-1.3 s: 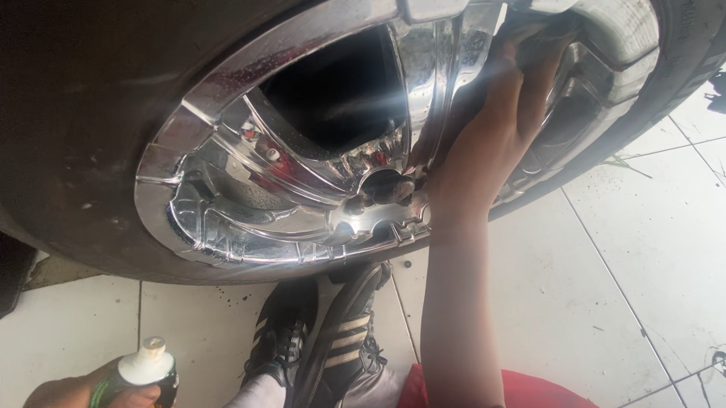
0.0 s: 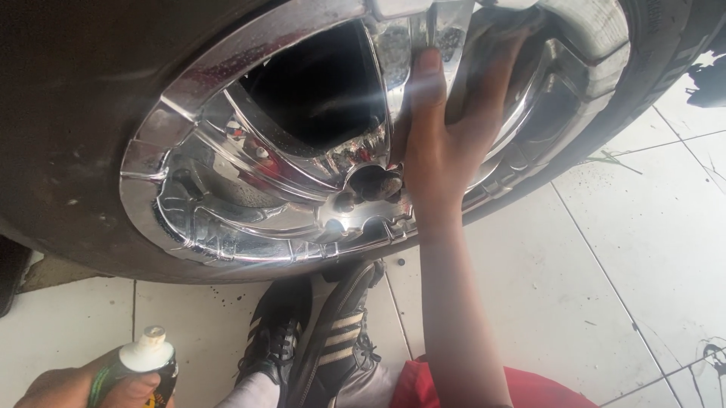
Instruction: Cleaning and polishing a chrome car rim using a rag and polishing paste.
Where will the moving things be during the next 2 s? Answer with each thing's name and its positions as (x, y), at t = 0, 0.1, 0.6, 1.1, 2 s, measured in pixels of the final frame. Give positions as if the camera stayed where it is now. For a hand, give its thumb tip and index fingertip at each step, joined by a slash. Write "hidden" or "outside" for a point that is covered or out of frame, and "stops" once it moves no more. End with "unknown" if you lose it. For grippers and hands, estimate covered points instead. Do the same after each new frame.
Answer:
small gray rag: (503, 25) (496, 32) (478, 27) (483, 27) (474, 40)
right hand: (428, 84)/(496, 38) (430, 68)/(503, 20) (433, 76)/(479, 27) (434, 90)/(489, 36) (431, 66)/(450, 36)

